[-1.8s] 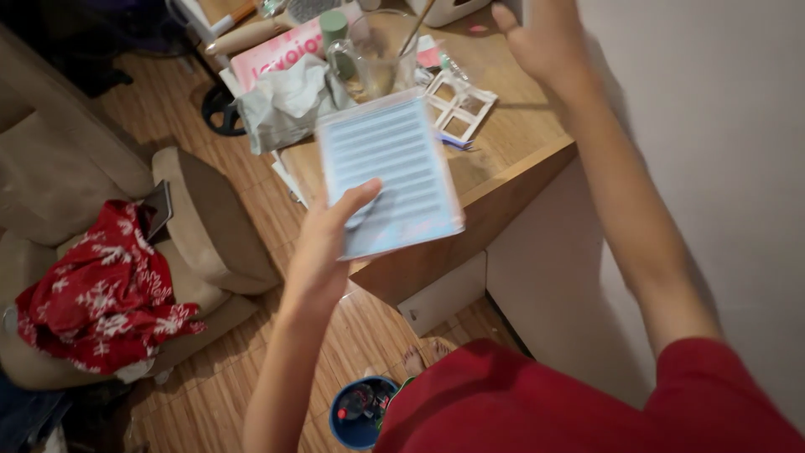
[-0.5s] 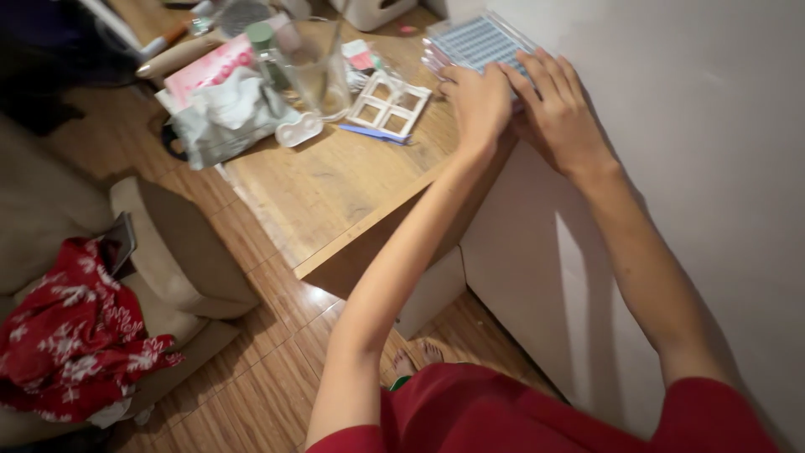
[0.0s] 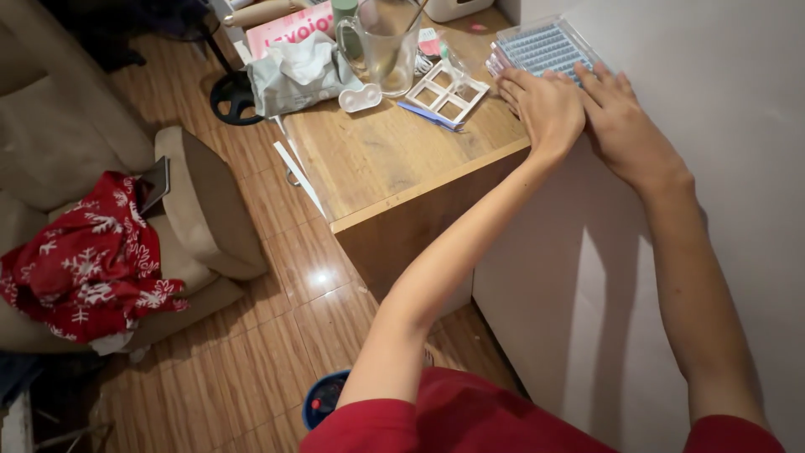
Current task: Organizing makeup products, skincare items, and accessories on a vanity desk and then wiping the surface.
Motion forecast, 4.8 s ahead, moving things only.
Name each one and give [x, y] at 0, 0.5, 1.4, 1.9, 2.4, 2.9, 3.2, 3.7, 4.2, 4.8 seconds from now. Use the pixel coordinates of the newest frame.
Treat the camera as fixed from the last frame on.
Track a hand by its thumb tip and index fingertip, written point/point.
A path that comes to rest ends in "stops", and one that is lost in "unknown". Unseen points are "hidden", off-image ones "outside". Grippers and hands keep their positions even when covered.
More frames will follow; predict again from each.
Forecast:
clear case of false eyelashes with blue backing: [546, 53] [558, 69] stops
white contact lens case: [360, 98] [360, 98] [287, 92] [212, 15] outside outside outside outside outside outside
left hand: [556, 69]/[500, 69] [511, 87]/[509, 62] [234, 91]/[247, 70] [208, 35]/[220, 10] outside outside outside outside outside outside
right hand: [593, 117]/[572, 78] [533, 112]/[514, 69] [288, 105]/[280, 81] [208, 29]/[209, 1] outside outside outside outside outside outside

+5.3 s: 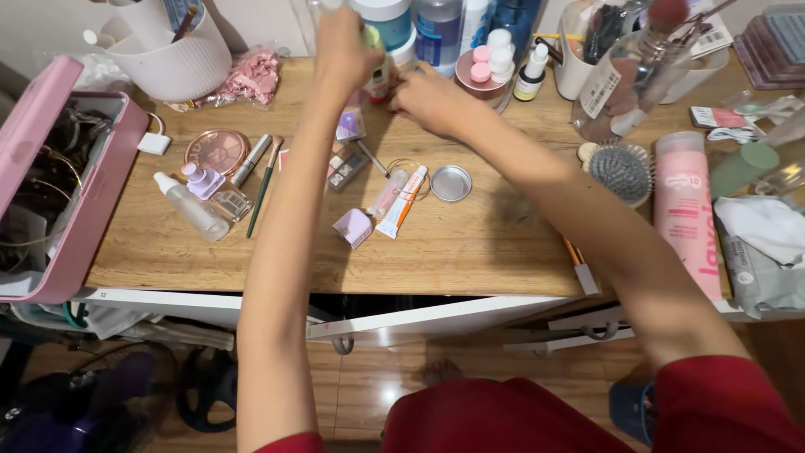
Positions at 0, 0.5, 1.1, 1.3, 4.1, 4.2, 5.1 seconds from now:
white and orange ointment tube: [402, 201] [402, 201] [414, 194] [431, 190] hidden hidden hidden
thin gold bangle: [406, 180] [406, 180] [428, 150] [436, 139] [370, 136] stops
round white ribbed brush organizer: [170, 53] [170, 53] [170, 53] [170, 53] [170, 53] [170, 53] [145, 62]
left hand: [377, 46]/[359, 31] [388, 57]/[372, 28] [420, 218]/[411, 200] [427, 205]/[416, 198] unknown
right hand: [402, 116]/[392, 110] [420, 140]/[397, 123] [415, 187]/[406, 177] [418, 143]/[419, 137] unknown

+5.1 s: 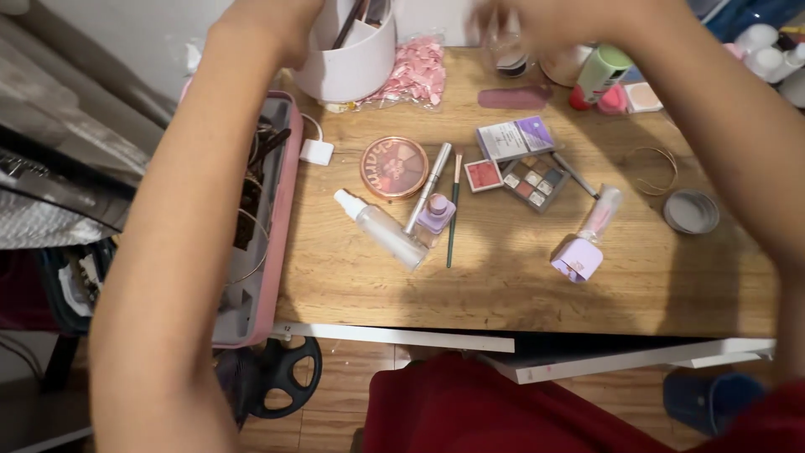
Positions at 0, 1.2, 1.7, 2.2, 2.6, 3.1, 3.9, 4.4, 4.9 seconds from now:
round white ribbed brush organizer: [345, 53] hidden [434, 54] [434, 54] [434, 54] [434, 54] [434, 54] [434, 54] hidden
clear bag of pink accessories: [413, 73] [452, 109] [445, 28] [337, 39] [271, 45] [319, 46] [342, 54] [342, 54] hidden
small crumpled white tissue: hidden hidden [342, 99] [342, 99] [342, 99] [371, 108] [430, 126] [265, 362] [631, 407]
right hand: [486, 109]/[493, 65] [489, 110]/[488, 93] unknown

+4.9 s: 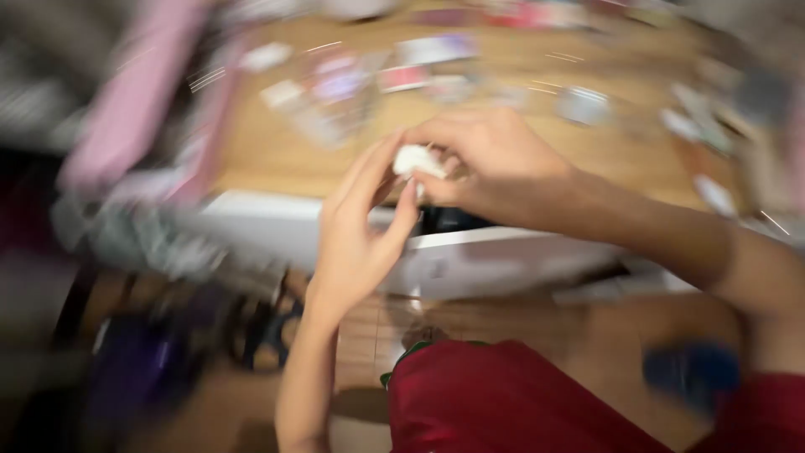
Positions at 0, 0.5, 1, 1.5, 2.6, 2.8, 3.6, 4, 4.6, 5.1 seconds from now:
small crumpled white tissue: [419, 162] outside outside outside hidden hidden hidden hidden hidden hidden
large pink lotion tube: hidden [744, 209] [744, 209] [744, 209] [744, 209] [744, 209] [744, 209] [767, 159] [779, 140] [604, 51]
left hand: [414, 193]/[400, 135] outside outside outside outside outside outside outside outside [668, 48]/[635, 31]
right hand: [421, 185]/[406, 143] outside outside outside outside outside outside outside outside outside

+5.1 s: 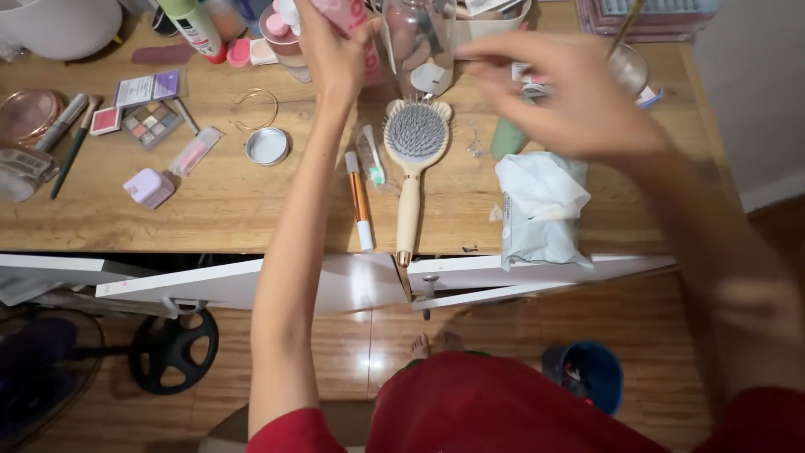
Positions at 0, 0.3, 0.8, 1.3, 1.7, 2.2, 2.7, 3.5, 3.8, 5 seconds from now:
large pink lotion tube: [350, 23] outside outside outside outside outside outside outside outside outside
clear jar holding makeup brushes: [419, 50] [419, 50] [419, 50] [417, 34] [429, 32] outside outside outside outside outside
left hand: [374, 13]/outside [363, 12]/outside [366, 26]/outside [365, 32]/outside [364, 30]/outside outside outside [594, 4]/outside [591, 15]/outside [668, 66]/outside
right hand: [489, 84]/[469, 47] [404, 55]/[386, 28] [383, 56]/[372, 31] [404, 54]/outside [421, 25]/outside outside outside outside outside [701, 28]/[685, 6]

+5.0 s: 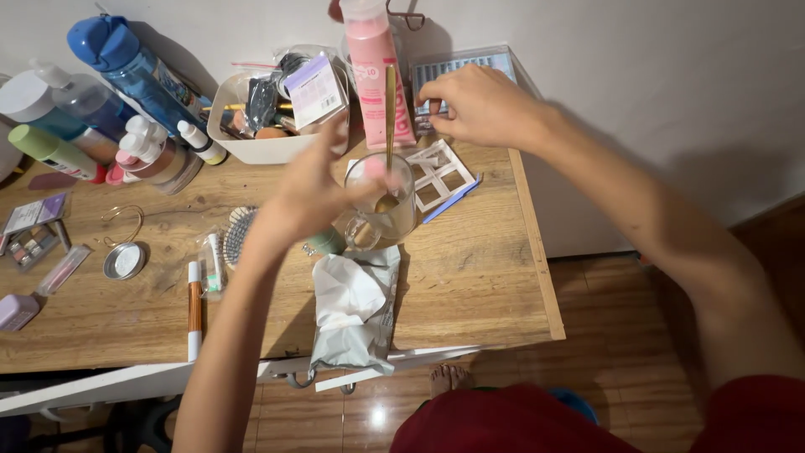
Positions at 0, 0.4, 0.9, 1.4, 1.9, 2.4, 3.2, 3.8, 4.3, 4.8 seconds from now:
glass mug with long gold spoon: [380, 199] [384, 192] [279, 118] [275, 144] [269, 136] [282, 161] [269, 159] [287, 171] [287, 171] hidden
small green-headed brush in clear wrapper: hidden [417, 154] [405, 118] [408, 151] hidden hidden hidden hidden [419, 158] hidden
coiled white cable: hidden hidden [374, 183] [374, 183] [374, 183] [367, 174] [362, 135] [402, 175] [426, 248] [419, 219]
small white and pink sachet: [358, 165] [358, 165] [358, 165] [358, 165] [358, 165] [364, 156] [352, 135] [351, 171] [415, 287] [572, 400]
left hand: [381, 169]/[348, 109] [398, 212]/[360, 115] [300, 138]/[227, 22] [296, 165]/[247, 81] [305, 170]/[263, 94] [317, 152]/[287, 113] [322, 164]/[298, 131] [321, 180]/[318, 163] [394, 299]/[390, 275] [571, 395]/[577, 376]
right hand: [437, 120]/[424, 101] [421, 168]/[416, 144] [428, 127]/[420, 111] [425, 158]/[424, 143] [397, 173]/[379, 146] [373, 188]/[354, 158] [358, 147]/[333, 120] [387, 182]/[368, 161] [428, 255]/[417, 236] [600, 428]/[591, 397]

